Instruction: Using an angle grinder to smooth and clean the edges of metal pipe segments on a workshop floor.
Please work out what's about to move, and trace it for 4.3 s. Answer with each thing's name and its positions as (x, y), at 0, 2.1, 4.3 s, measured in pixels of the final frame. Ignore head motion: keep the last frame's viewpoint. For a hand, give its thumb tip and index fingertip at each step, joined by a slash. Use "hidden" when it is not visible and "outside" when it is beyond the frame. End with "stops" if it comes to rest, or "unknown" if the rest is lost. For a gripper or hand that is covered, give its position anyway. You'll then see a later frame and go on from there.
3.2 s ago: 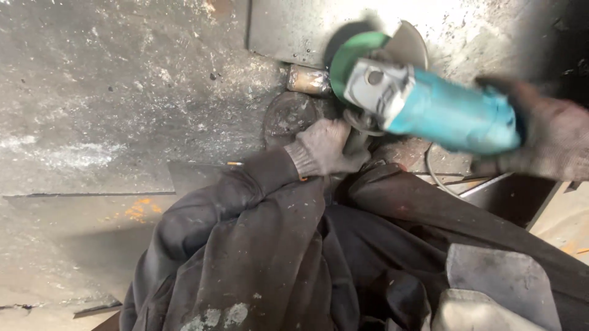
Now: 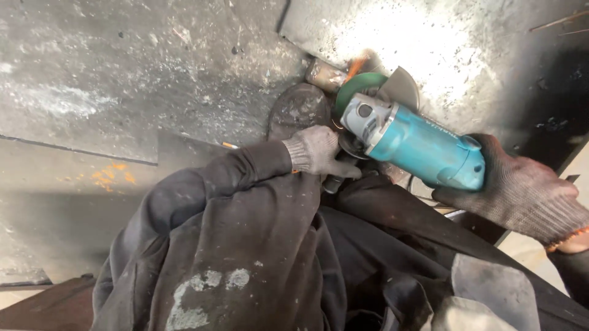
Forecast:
metal pipe segment with round flange: (346, 156) (350, 147) (360, 136)
left hand: (355, 175)/(344, 152) (360, 167)/(341, 148) (361, 149)/(342, 138)

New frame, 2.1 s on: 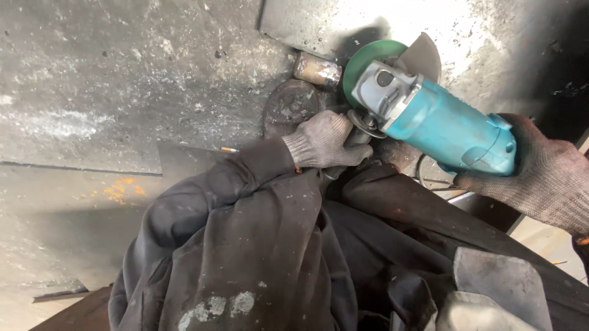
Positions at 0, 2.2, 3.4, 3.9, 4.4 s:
teal angle grinder with green disc: hidden (435, 88) (430, 110) (426, 110) (424, 111)
metal pipe segment with round flange: (357, 134) (369, 120) (358, 132) (354, 132) (353, 134)
left hand: (368, 155)/(348, 135) (370, 134)/(349, 122) (371, 150)/(352, 129) (366, 150)/(333, 142) (370, 154)/(340, 141)

